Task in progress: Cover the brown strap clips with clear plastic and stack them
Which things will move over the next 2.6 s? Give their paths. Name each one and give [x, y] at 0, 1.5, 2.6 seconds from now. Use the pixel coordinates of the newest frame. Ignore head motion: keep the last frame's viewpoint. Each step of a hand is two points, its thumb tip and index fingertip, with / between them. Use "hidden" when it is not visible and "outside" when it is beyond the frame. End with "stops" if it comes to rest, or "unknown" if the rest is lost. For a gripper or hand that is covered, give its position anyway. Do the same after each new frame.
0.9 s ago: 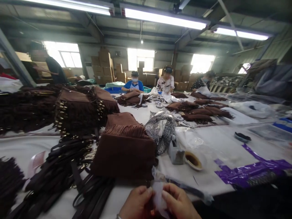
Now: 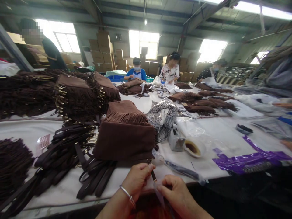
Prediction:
brown strap with gold clip: [154, 177] [147, 174] [138, 205]
clear plastic sleeve: [159, 195] [148, 178] [138, 208]
left hand: [155, 165]/[153, 173] [148, 162]/[147, 165] [139, 184]/[139, 198]
right hand: [159, 187]/[161, 193] [154, 175]/[151, 172] [145, 184]/[145, 191]

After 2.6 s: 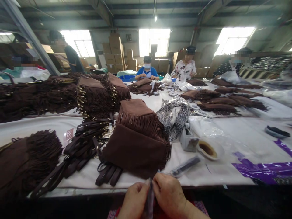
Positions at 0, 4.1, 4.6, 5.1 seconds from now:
brown strap with gold clip: [150, 198] hidden hidden [156, 163]
clear plastic sleeve: [149, 201] hidden hidden [160, 163]
right hand: [156, 180]/[156, 186] [203, 129]/[200, 132] [198, 139]/[195, 142] [197, 142]/[194, 146]

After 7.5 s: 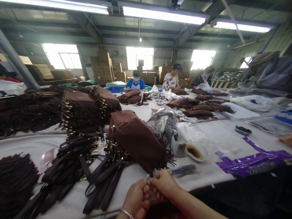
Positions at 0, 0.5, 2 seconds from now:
left hand: [149, 174]/[148, 183] [147, 176]/[151, 189] [145, 184]/[148, 193]

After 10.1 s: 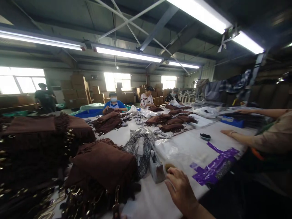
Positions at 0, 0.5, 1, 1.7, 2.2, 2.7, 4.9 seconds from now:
right hand: [167, 183]/[164, 179] [169, 177]/[170, 180] [128, 205]/[133, 215] outside outside outside unknown

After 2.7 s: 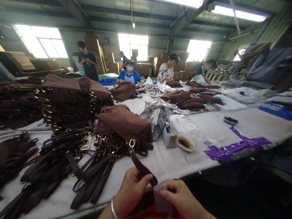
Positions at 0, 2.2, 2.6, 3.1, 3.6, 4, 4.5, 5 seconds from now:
brown strap with gold clip: [141, 167] [144, 173] [145, 172] [145, 170] [149, 169] [145, 168] [147, 169] [145, 165]
clear plastic sleeve: [162, 198] hidden [160, 200] [159, 194] [158, 193] [152, 187] [147, 169] [145, 166]
left hand: [153, 176]/[154, 179] [155, 185]/[157, 186] [156, 186]/[158, 181] [156, 180]/[156, 177] [141, 145]/[141, 146] [138, 144]/[138, 145] [137, 150]/[141, 152] [136, 146]/[136, 145]

